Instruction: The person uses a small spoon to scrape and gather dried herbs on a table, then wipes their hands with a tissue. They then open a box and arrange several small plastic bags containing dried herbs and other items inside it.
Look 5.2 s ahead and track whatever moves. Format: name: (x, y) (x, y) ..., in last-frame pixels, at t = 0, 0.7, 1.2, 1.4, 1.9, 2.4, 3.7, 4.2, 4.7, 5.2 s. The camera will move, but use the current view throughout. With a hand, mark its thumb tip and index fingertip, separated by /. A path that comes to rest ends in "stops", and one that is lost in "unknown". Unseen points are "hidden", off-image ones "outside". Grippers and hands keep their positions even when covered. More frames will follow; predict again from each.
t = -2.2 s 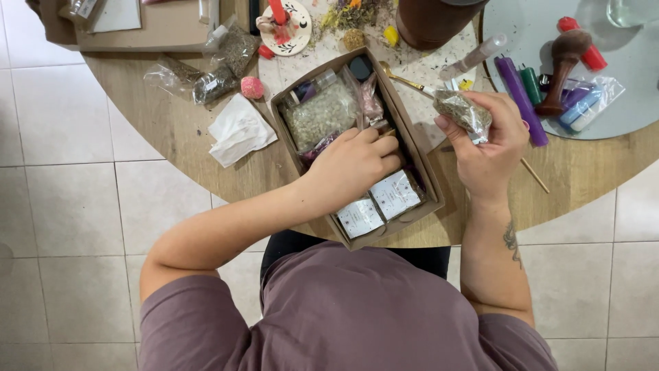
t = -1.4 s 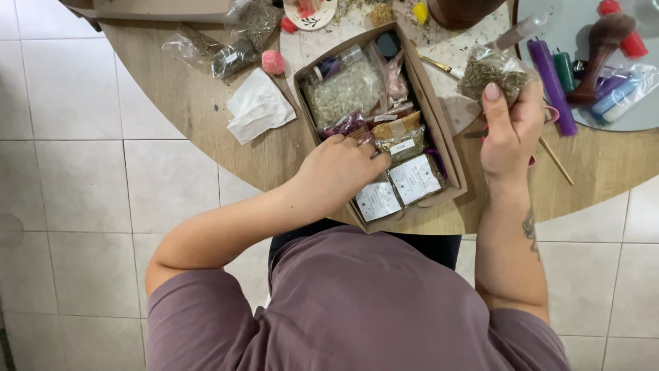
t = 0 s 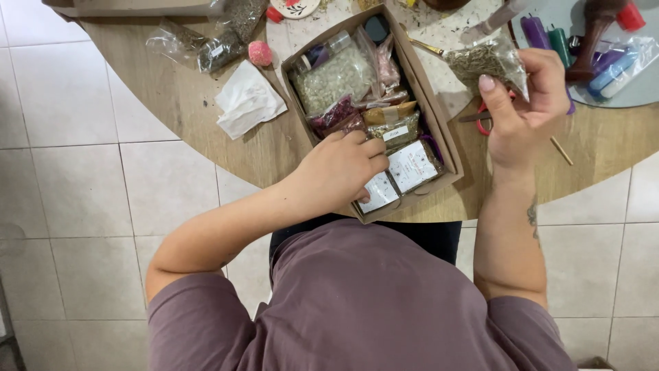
clear bag of dried green herbs: (486, 62) (483, 68) (471, 76) (420, 106) (410, 94) (410, 94) (410, 94) (410, 94) (410, 94) (399, 108)
herb packet with white label: (378, 192) (383, 173) (378, 183) (376, 177) (388, 150) (404, 133) (411, 113) (389, 148) (364, 161) (370, 164)
left hand: (362, 202)/(379, 167) (384, 163)/(372, 156) (366, 174)/(367, 158) (360, 178)/(373, 151) (377, 146)/(364, 110) (397, 136)/(398, 117) (400, 145)/(410, 139) (380, 147)/(384, 132) (363, 176)/(362, 172) (363, 185)/(372, 183)
right hand: (486, 76)/(511, 58) (480, 77)/(501, 62) (470, 88)/(489, 65) (425, 116)/(448, 64) (401, 145)/(422, 132) (412, 133)/(422, 111) (428, 136)/(450, 139) (388, 156)/(398, 129) (372, 168)/(375, 156) (414, 121)/(405, 84)

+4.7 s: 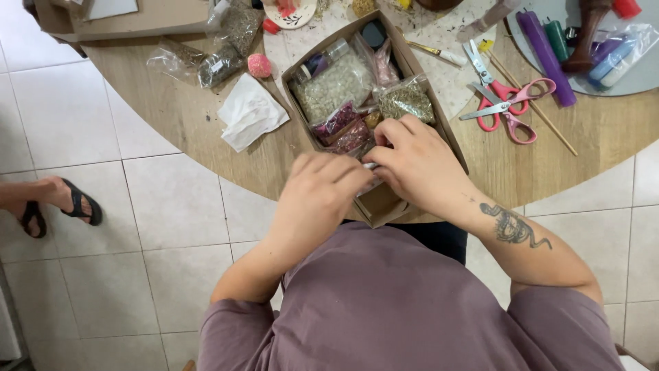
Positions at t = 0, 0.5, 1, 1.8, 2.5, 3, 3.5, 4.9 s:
clear bag of dried green herbs: (405, 101) (402, 114) (373, 125) (378, 195) (397, 197) (367, 203) stops
herb packet with white label: (369, 167) (374, 167) (354, 169) (373, 167) hidden hidden hidden (357, 171)
herb packet with white label: (422, 174) (422, 174) hidden hidden (425, 170) (421, 183) (421, 183) (411, 184)
left hand: (369, 182)/(368, 178) (369, 190)/(377, 188) (384, 168)/(349, 139) (364, 171)/(371, 167) (410, 173)/(411, 157) (400, 180)/(422, 147) (406, 192)/(412, 145) (373, 144)/(375, 130)
right hand: (376, 172)/(378, 160) (415, 124)/(405, 88) (374, 173)/(382, 133) (391, 195)/(391, 176) (439, 154)/(446, 146) (479, 129)/(484, 125) (437, 170)/(447, 166) (416, 163)/(407, 160)

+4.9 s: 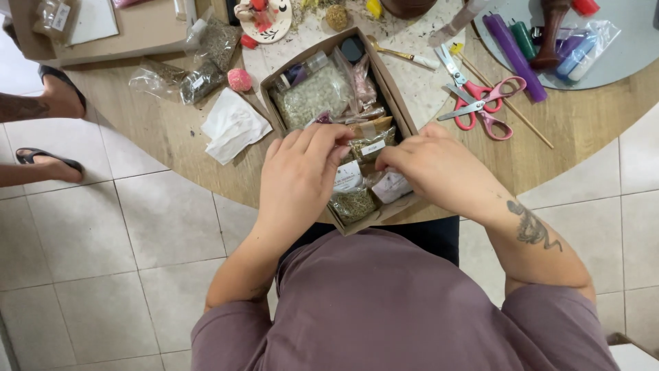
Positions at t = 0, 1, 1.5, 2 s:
herb packet with white label: (391, 187) (384, 187) (376, 181) (376, 181)
left hand: (348, 150)/(349, 136) (366, 143)/(362, 136) (127, 38)/(132, 52) (88, 34)/(87, 37)
right hand: (395, 165)/(387, 164) (393, 226)/(378, 174) (383, 214)/(373, 207) (390, 226)/(391, 192)

